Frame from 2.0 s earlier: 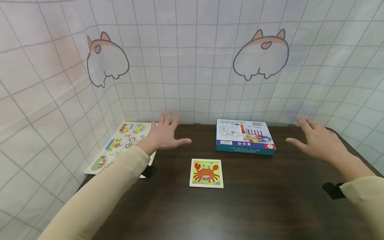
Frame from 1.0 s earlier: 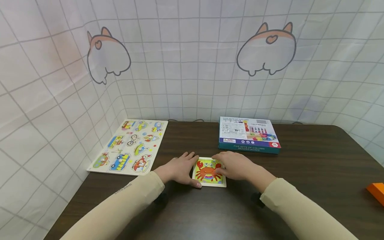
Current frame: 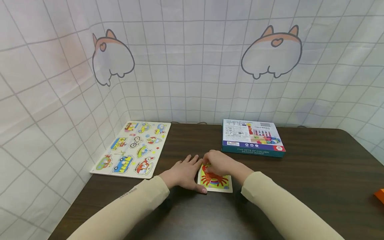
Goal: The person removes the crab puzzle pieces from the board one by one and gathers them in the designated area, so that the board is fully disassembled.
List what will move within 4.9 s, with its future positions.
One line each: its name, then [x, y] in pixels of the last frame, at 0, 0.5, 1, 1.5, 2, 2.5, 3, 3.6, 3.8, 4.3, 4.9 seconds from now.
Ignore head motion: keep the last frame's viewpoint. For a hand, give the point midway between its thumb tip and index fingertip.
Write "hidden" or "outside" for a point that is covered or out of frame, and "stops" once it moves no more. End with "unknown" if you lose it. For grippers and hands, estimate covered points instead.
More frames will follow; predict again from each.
yellow puzzle piece with red crab claw: [206, 169] [205, 168] [206, 168] [206, 167] [224, 160] [244, 165] [243, 168] [242, 167] [242, 168] hidden hidden
right hand: [203, 167] [203, 166] [203, 166] [203, 164] [220, 156] [238, 161] [241, 165] [241, 166] [241, 165] [220, 165] [210, 168]

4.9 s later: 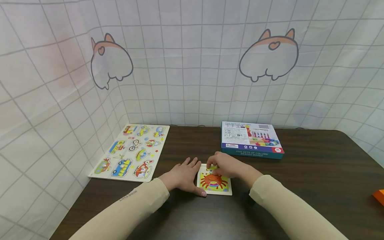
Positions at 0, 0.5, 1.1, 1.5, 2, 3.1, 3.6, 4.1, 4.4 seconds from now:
yellow puzzle piece with crab eyes: [213, 170] [213, 169] [212, 169] [212, 168] [213, 168] [233, 161] [256, 169] stops
right hand: [210, 170] [209, 170] [210, 170] [209, 169] [210, 168] [231, 158] [253, 166] [254, 167] [255, 169]

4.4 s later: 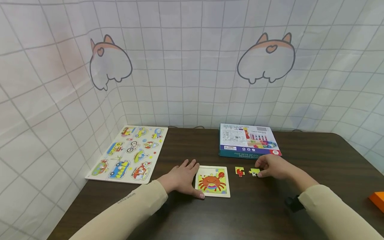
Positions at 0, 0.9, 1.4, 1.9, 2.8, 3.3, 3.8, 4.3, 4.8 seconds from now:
puzzle piece with red crab claw and blue corner: [221, 173] [221, 173] [221, 173] [221, 173] [221, 172] [219, 171] [220, 172] [228, 168] [266, 169]
right hand: [253, 170] [254, 171] [253, 170] [226, 171] [217, 174] [215, 170] [216, 168] [225, 164] [260, 165]

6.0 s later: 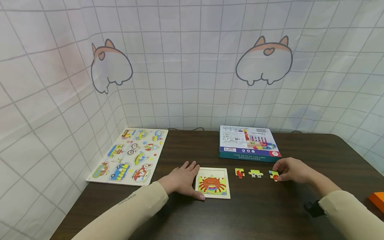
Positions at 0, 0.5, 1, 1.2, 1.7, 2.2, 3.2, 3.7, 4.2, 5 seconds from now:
yellow puzzle piece with crab legs: [203, 183] [203, 183] [203, 183] [203, 183] [203, 183] [203, 183] [203, 182] [203, 181] [204, 181] [212, 176]
right hand: [272, 173] [272, 173] [272, 172] [268, 170] [223, 175] [205, 179] [204, 179] [204, 177] [204, 177] [213, 173]

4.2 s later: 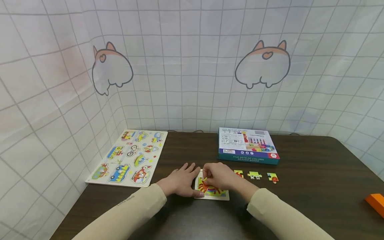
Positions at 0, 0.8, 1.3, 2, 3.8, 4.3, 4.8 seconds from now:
yellow puzzle piece with crab legs: [203, 182] [211, 178] [239, 173] [243, 187] stops
right hand: [204, 179] [212, 174] [240, 172] [242, 181] [240, 185] [241, 186] [240, 182]

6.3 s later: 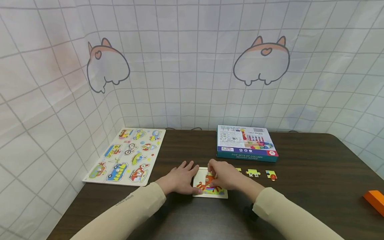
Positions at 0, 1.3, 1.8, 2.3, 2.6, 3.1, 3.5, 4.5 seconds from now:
orange crab body puzzle piece: [210, 179] [256, 183] [256, 185] [255, 186] [254, 186] [255, 186] [255, 186] hidden
right hand: [208, 176] [254, 176] [256, 180] [255, 184] [254, 184] [254, 184] [255, 184] [215, 180]

